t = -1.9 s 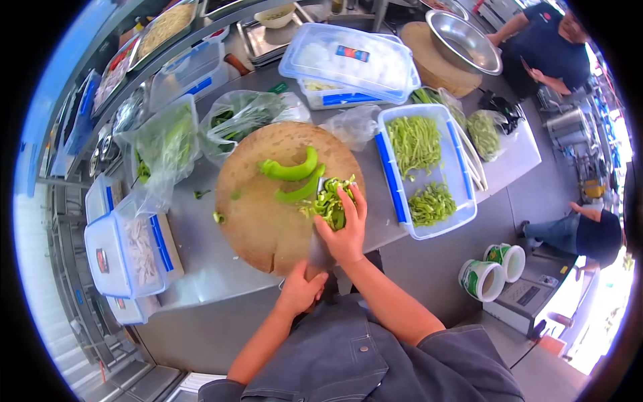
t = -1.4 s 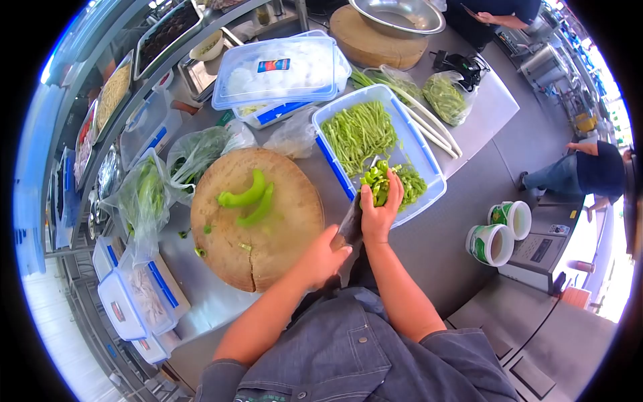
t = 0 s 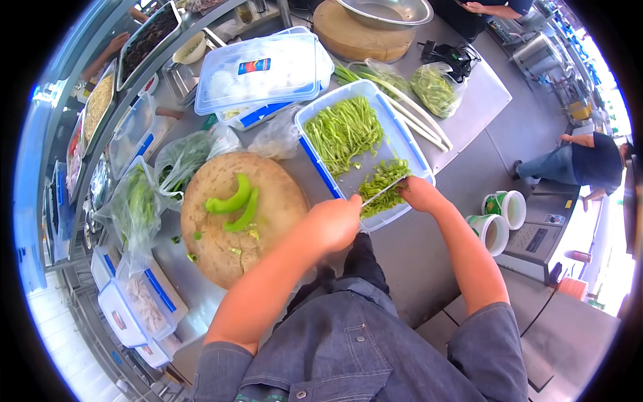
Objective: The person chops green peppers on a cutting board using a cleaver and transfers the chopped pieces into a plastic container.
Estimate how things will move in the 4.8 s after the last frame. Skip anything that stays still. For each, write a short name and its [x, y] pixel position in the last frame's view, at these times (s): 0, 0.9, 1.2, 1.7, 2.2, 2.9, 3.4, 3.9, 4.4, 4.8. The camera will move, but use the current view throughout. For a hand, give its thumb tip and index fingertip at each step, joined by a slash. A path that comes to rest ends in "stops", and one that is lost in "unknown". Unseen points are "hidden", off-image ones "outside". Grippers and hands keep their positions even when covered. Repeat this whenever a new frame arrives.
steel cleaver: [382, 191] [257, 250] [225, 279] [225, 279] [251, 265] [241, 267] [244, 272] [264, 266] [273, 257] [277, 251]
slim green pepper: [246, 215] [246, 215] [246, 215] [237, 221] [248, 201] [266, 246] [266, 246] [266, 246] [276, 244] [283, 243]
left hand: [355, 224]/[347, 211] [265, 303]/[260, 293] [244, 310]/[238, 309] [247, 311]/[243, 311] [257, 302]/[251, 293] [248, 308]/[243, 295] [251, 308]/[249, 302] [273, 302]/[271, 298] [282, 295]/[280, 290] [286, 291]/[284, 283]
right hand: [399, 191]/[399, 185] [308, 224]/[302, 207] [258, 241]/[251, 224] [245, 236]/[231, 226] [256, 213]/[246, 201] [275, 261]/[257, 251] [274, 265]/[256, 249] [275, 266]/[257, 249] [293, 249]/[281, 226] [297, 249]/[283, 225]

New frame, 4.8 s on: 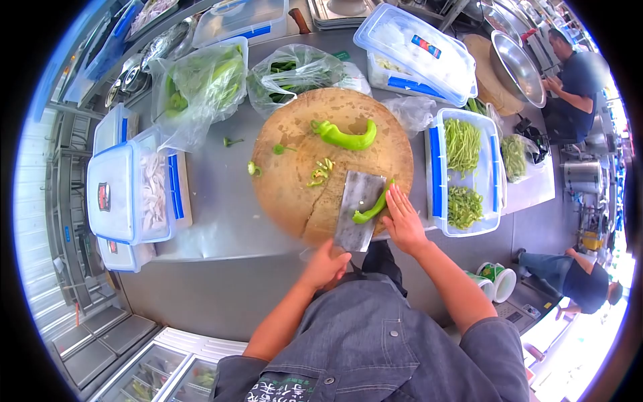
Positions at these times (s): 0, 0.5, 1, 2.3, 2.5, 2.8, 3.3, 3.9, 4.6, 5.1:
steel cleaver: [359, 211] [359, 201] [320, 201] [320, 207] [331, 206] [329, 197] [328, 196] [335, 204] [341, 200] [337, 198]
slim green pepper: [376, 207] [378, 206] [366, 201] [371, 185] [375, 187] [378, 186] stops
left hand: [349, 255]/[345, 246] [347, 247]/[341, 238] [306, 249]/[299, 244] [309, 247]/[299, 244] [311, 252]/[301, 247] [315, 241]/[304, 238] [316, 243]/[306, 240] [319, 249]/[307, 246] [325, 243]/[314, 240] [322, 242]/[310, 239]
right hand: [386, 219]/[389, 191] [386, 215]/[388, 190] [356, 219]/[352, 208] [355, 202]/[350, 193] [356, 202]/[353, 194] [354, 205]/[354, 197] [354, 202]/[354, 196] [356, 203]/[358, 197] [363, 204]/[359, 199] [361, 200]/[361, 196]

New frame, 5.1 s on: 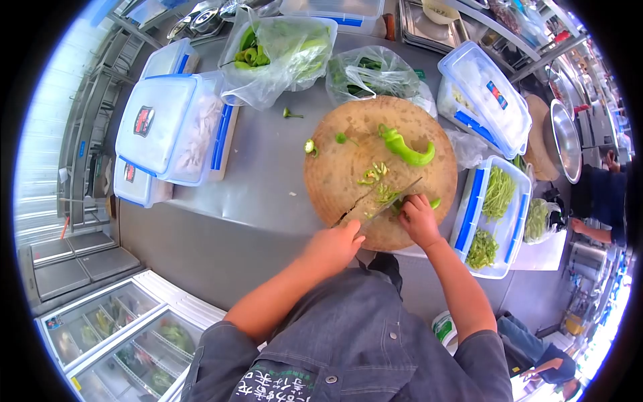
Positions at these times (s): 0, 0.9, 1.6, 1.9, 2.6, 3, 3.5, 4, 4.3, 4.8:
slim green pepper: [418, 206] [418, 210] [419, 212] [403, 212] [408, 208] stops
right hand: [402, 212]/[404, 208] [404, 220]/[405, 216] [411, 223]/[415, 218] [408, 219]/[408, 213] [410, 216]/[409, 210] stops

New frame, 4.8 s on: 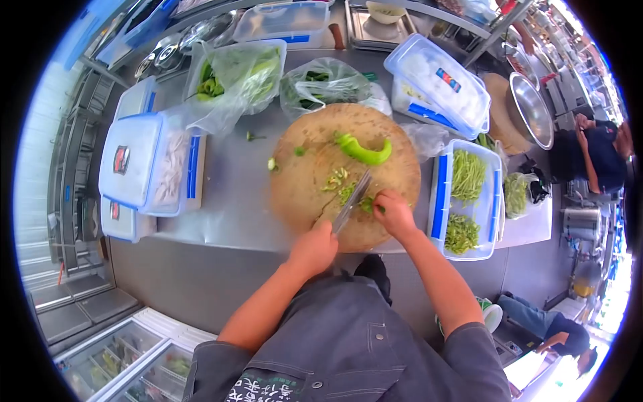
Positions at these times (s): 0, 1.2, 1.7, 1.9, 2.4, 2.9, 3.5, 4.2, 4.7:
steel cleaver: [350, 202] [365, 202] [368, 206] [371, 207] [370, 203] [367, 201] [377, 208] stops
slim green pepper: [372, 205] [375, 208] [377, 213] [382, 214] [382, 213] [380, 214] [386, 215] [385, 216] [380, 210]
left hand: [331, 236]/[324, 235] [340, 238]/[334, 232] [341, 245]/[335, 238] [347, 243]/[342, 237] [346, 241]/[341, 234] [343, 239]/[338, 233] [353, 245]/[349, 239] [347, 242]/[342, 236] [349, 238]/[343, 232]
right hand: [375, 209]/[376, 206] [376, 210]/[376, 206] [379, 215]/[378, 209] [380, 215]/[379, 209] [381, 214]/[381, 209] [387, 216]/[383, 211] [387, 217]/[385, 212] [383, 217]/[382, 210] [384, 221]/[386, 215]

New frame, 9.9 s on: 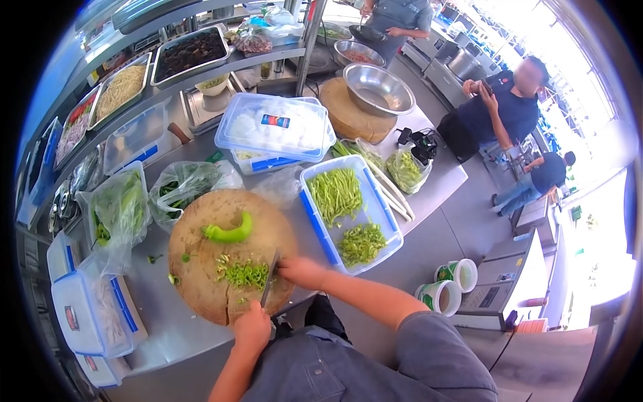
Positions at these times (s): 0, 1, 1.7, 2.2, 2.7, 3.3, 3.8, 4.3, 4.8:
steel cleaver: [269, 278] [269, 276] [270, 276] [268, 274] [250, 291] [205, 303] [230, 281] [228, 278] [210, 312]
pile of finely sliced green pepper: [244, 272] [244, 272] [244, 272] [244, 272] [244, 272] [241, 274] [245, 279] [245, 279] [240, 287]
left hand: [264, 312]/[257, 310] [262, 311]/[256, 310] [264, 310]/[258, 309] [263, 309]/[257, 307] [243, 336]/[251, 319] [199, 349]/[192, 333] [227, 321]/[220, 307] [222, 318]/[217, 301] [223, 344]/[219, 340]
right hand: [287, 279]/[283, 275] [288, 275]/[285, 273] [289, 274]/[287, 272] [287, 272]/[282, 269] [256, 325]/[232, 303] [258, 291]/[255, 260] [255, 273]/[259, 252] [259, 270]/[261, 252] [245, 281]/[242, 258]

